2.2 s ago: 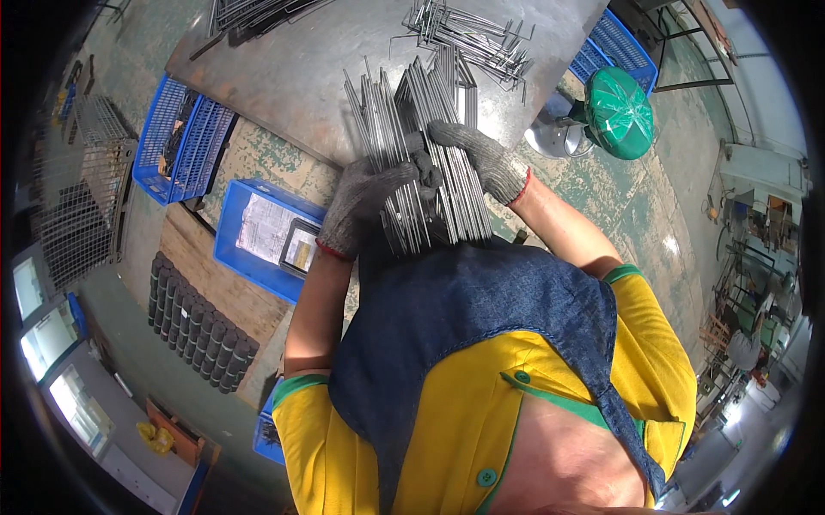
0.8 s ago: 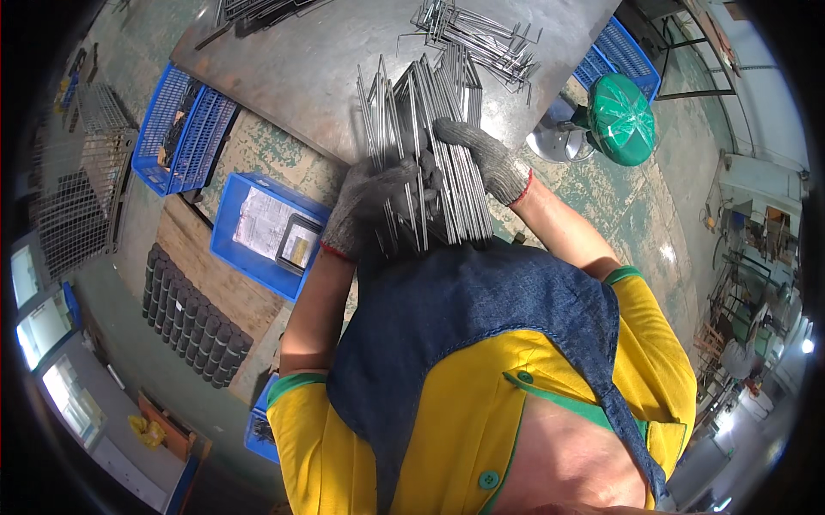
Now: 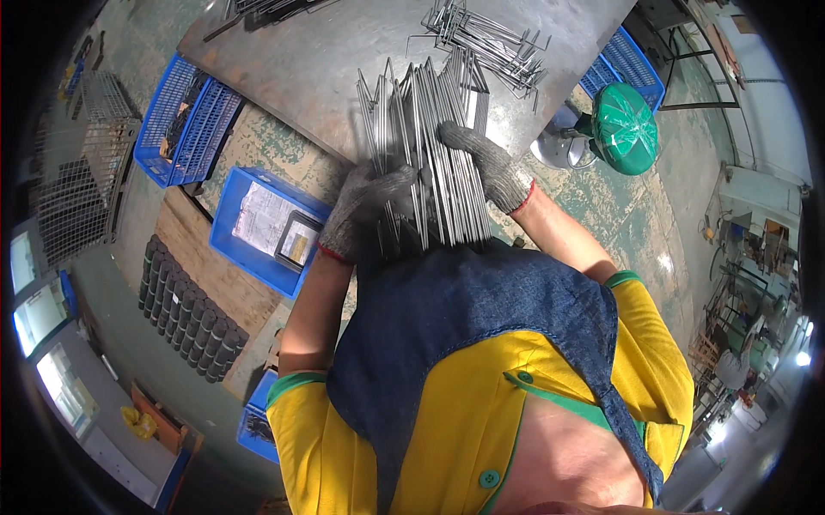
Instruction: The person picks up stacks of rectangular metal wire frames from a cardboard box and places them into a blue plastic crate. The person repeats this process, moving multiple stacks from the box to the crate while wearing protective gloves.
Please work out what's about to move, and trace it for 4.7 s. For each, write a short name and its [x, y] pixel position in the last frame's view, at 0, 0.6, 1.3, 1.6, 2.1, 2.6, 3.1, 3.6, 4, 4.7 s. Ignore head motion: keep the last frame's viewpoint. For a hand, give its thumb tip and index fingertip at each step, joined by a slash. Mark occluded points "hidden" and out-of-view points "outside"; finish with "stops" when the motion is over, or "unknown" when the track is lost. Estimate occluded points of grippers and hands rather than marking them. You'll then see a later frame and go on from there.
stack of rectangular wire frames: [428, 154] [428, 157] [429, 155] [428, 156] [429, 158] [430, 159] [438, 167] [324, 251] [245, 313] [283, 248]
left hand: [405, 175]/[414, 168] [410, 177]/[412, 164] [411, 173]/[415, 168] [414, 174]/[416, 168] [403, 180]/[410, 173] [409, 178]/[410, 165] [434, 167]/[465, 169] [401, 286]/[418, 264] [310, 310]/[301, 288] [359, 336]/[356, 335]
right hand: [450, 128]/[426, 134] [445, 135]/[423, 141] [448, 130]/[427, 136] [447, 132]/[424, 136] [444, 140]/[423, 141] [439, 133]/[419, 142] [447, 155]/[426, 153] [293, 150]/[272, 177] [252, 288]/[260, 290] [312, 258]/[318, 247]

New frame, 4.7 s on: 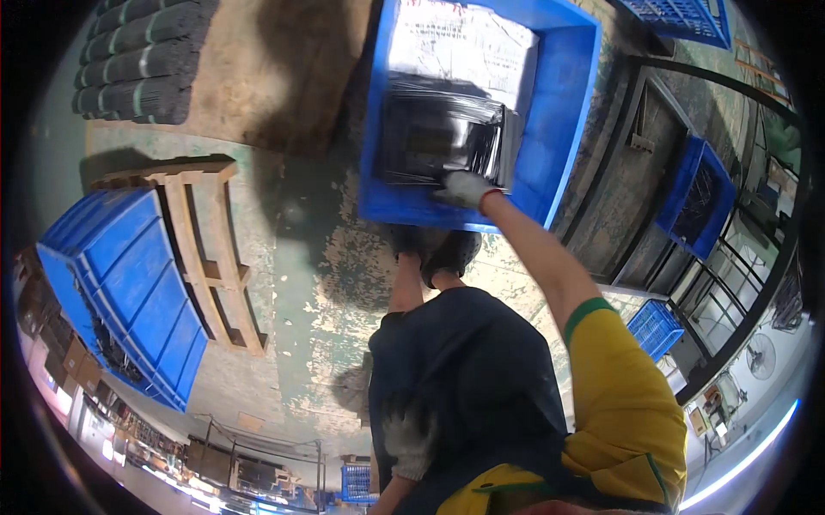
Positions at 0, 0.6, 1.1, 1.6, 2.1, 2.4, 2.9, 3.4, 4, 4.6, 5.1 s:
stack of rectangular wire frames: [441, 135] [457, 151] stops
left hand: [435, 411]/[420, 397] [413, 388]/[394, 372] [514, 383]/[511, 343] [516, 437]/[520, 416] [518, 460]/[520, 449] [528, 471]/[530, 466] [486, 446]/[482, 444] [483, 392]/[476, 391] [490, 387]/[483, 383] [481, 390]/[484, 380] [482, 411]/[488, 400]
right hand: [434, 192]/[446, 186] [467, 262]/[471, 264] [436, 451]/[421, 457] [336, 421]/[325, 411] [423, 462]/[416, 452] [443, 467]/[436, 459] [428, 479]/[425, 475] [420, 480]/[420, 476] stops

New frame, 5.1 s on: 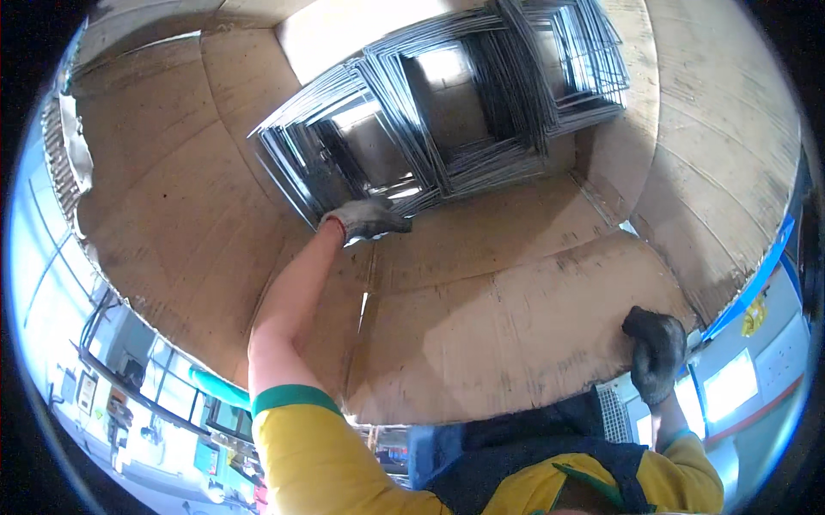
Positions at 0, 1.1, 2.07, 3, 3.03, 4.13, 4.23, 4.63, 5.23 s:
stack of rectangular wire frames: [346, 144] hidden outside [428, 504] [430, 502] [430, 491] stops

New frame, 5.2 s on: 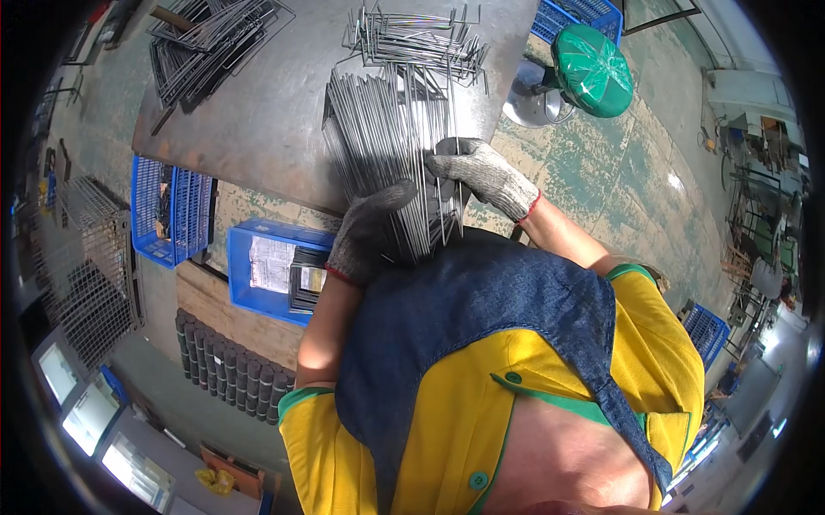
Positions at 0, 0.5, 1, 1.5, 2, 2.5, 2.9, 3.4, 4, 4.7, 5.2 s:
left hand: [400, 198]/[413, 187] [405, 208]/[415, 192] [401, 204]/[417, 193] [404, 209]/[412, 189] [402, 206]/[412, 188] [402, 209]/[414, 187] [409, 211]/[416, 189] [409, 202]/[420, 187] [416, 217]/[423, 192] [407, 209]/[417, 187] [396, 208]/[414, 187]
right hand: [432, 162]/[432, 170] [428, 164]/[429, 172] [419, 156]/[425, 173] [422, 156]/[435, 172] [423, 162]/[436, 176] [426, 161]/[433, 170] [429, 156]/[426, 149] [438, 128]/[433, 143] [460, 108]/[437, 107] [429, 144]/[422, 156] [414, 163]/[419, 176]

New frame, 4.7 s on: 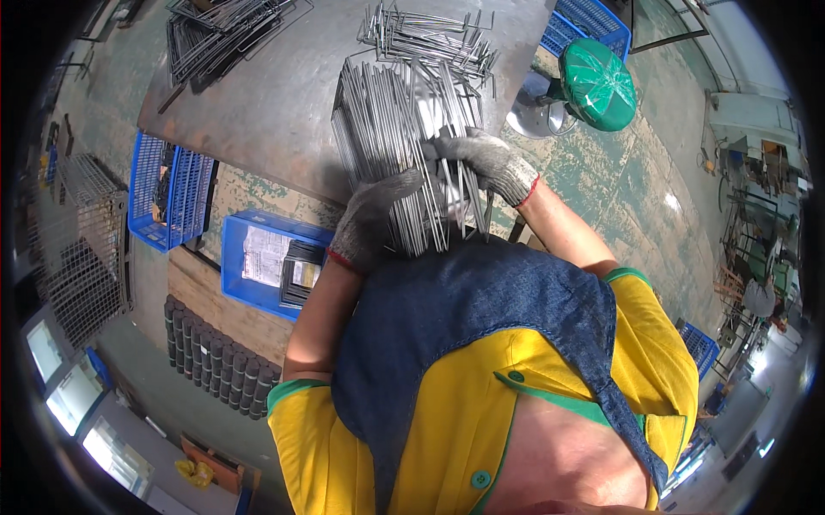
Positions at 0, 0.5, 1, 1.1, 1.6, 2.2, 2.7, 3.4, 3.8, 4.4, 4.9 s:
left hand: [411, 200]/[423, 180] [401, 199]/[420, 180] [401, 202]/[423, 181] [400, 201]/[422, 181] [397, 204]/[418, 181] [388, 185]/[407, 177] [396, 194]/[404, 177] [389, 194]/[406, 182] [399, 197]/[413, 185] [400, 202]/[418, 183] [401, 206]/[419, 180]
right hand: [438, 139]/[429, 151] [422, 156]/[425, 170] [417, 150]/[420, 155] [416, 155]/[420, 160] [418, 152]/[416, 159] [421, 141]/[417, 154] [422, 145]/[417, 157] [424, 144]/[415, 146] [422, 142]/[409, 150] [421, 145]/[411, 150] [427, 136]/[414, 145]

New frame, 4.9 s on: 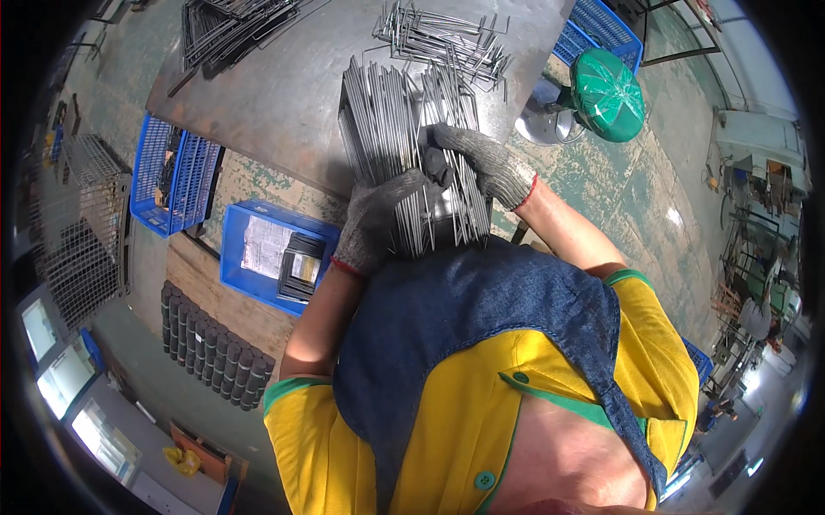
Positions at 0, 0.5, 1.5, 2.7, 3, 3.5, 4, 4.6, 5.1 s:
left hand: [407, 202]/[427, 177] [401, 200]/[423, 177] [407, 194]/[420, 179] [400, 194]/[414, 175] [404, 191]/[418, 167] [399, 187]/[412, 173] [410, 185]/[421, 168] [398, 192]/[407, 174] [398, 183]/[411, 173]
right hand: [437, 134]/[424, 142] [422, 147]/[419, 160] [424, 145]/[416, 151] [435, 150]/[420, 150] [438, 140]/[420, 144] [435, 137]/[420, 146] [434, 137]/[415, 146] [444, 128]/[414, 149] [434, 136]/[414, 147]

